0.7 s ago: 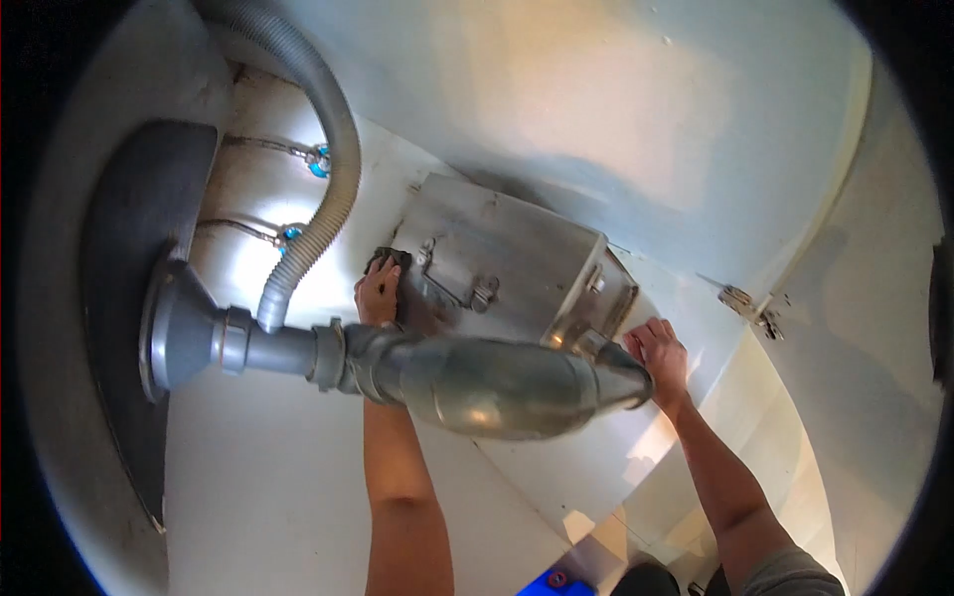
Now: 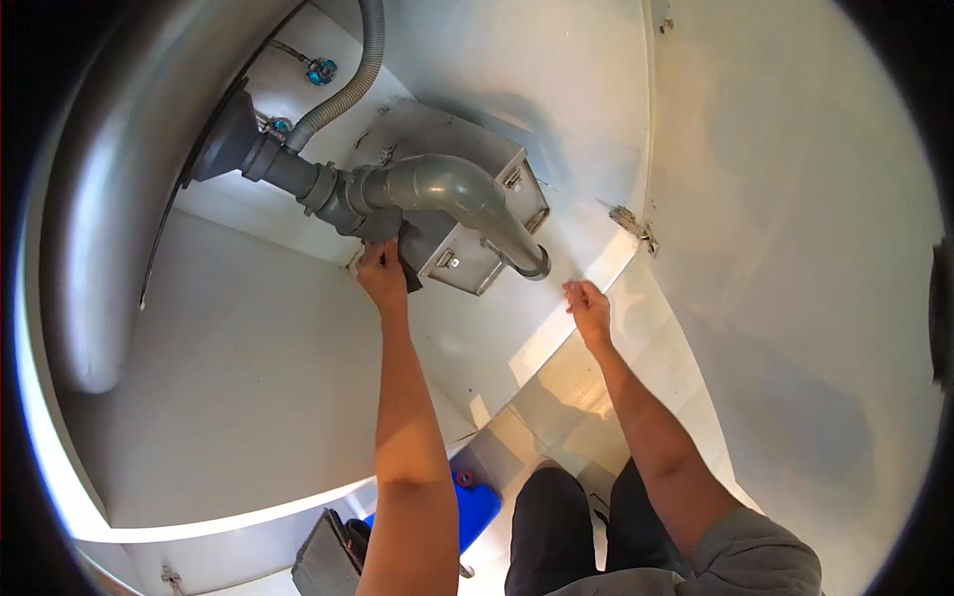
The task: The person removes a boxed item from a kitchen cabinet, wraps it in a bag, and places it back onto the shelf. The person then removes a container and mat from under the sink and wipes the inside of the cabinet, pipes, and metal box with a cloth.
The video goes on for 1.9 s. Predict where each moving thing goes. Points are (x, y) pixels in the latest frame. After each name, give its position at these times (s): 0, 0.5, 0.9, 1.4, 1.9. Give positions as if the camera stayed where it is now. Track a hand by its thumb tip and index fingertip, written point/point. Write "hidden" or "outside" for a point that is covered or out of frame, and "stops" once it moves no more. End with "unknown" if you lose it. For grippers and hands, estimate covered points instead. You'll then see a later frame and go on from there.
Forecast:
dark gray cloth: (392, 246) (482, 357) (536, 297) (545, 189) (551, 193)
left hand: (389, 240)/(386, 248) (476, 382)/(464, 367) (512, 359)/(487, 343) (571, 352)/(535, 308) (570, 349)/(536, 308)
right hand: (569, 286)/(563, 287) (487, 367)/(481, 349) (530, 322)/(515, 306) (535, 168)/(528, 163) (534, 165)/(525, 172)

